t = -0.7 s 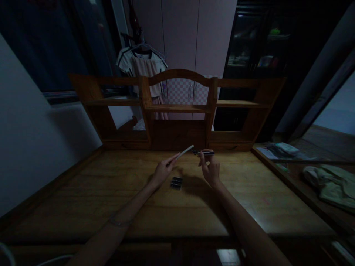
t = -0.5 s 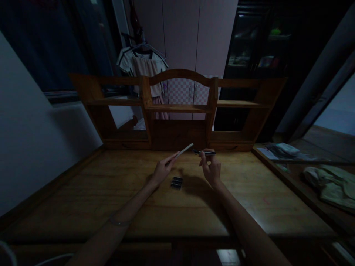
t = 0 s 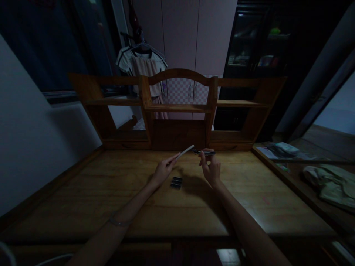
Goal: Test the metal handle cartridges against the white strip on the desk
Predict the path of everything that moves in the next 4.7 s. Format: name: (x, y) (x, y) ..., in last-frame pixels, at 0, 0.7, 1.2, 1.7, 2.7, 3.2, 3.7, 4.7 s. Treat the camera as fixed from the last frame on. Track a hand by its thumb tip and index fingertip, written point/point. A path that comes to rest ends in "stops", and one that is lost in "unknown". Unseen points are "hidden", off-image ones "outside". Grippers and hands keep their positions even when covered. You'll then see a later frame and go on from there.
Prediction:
white strip with dark tip: (180, 154) (180, 155) (180, 155) (150, 174) (145, 186) stops
left hand: (177, 160)/(180, 153) (176, 160)/(180, 154) (177, 160)/(180, 156) (150, 171)/(151, 180) (178, 189)/(182, 181) (176, 190)/(179, 181) (176, 190)/(178, 181) (178, 191)/(179, 185)

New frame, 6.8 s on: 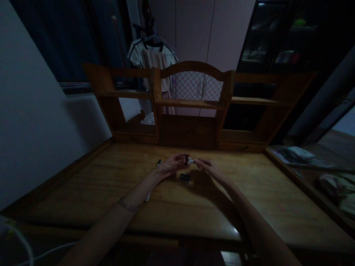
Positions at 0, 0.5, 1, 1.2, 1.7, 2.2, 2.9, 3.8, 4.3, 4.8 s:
white strip with dark tip: (153, 180) (153, 180) (153, 180) (153, 180) (153, 180) (153, 180) (153, 180) (153, 180) (186, 184) (221, 188)
metal razor handle: (196, 162) (196, 162) (196, 162) (195, 162) (196, 162) (197, 163) (197, 161) (197, 159) (232, 159) (287, 186)
black razor cartridge: (187, 160) (187, 161) (187, 161) (187, 161) (187, 161) (188, 161) (188, 160) (189, 155) (225, 148) (278, 180)
left hand: (186, 161)/(189, 155) (186, 164)/(190, 157) (186, 164)/(189, 157) (186, 164)/(189, 157) (187, 164)/(190, 157) (188, 164)/(190, 158) (187, 159)/(190, 156) (166, 157)/(164, 157) unknown
right hand: (197, 161)/(198, 169) (195, 161)/(200, 169) (195, 162)/(199, 169) (195, 162)/(199, 170) (194, 163)/(200, 170) (195, 164)/(201, 171) (201, 157)/(201, 163) (200, 161)/(199, 162) (233, 163)/(230, 163) (284, 188)/(288, 194)

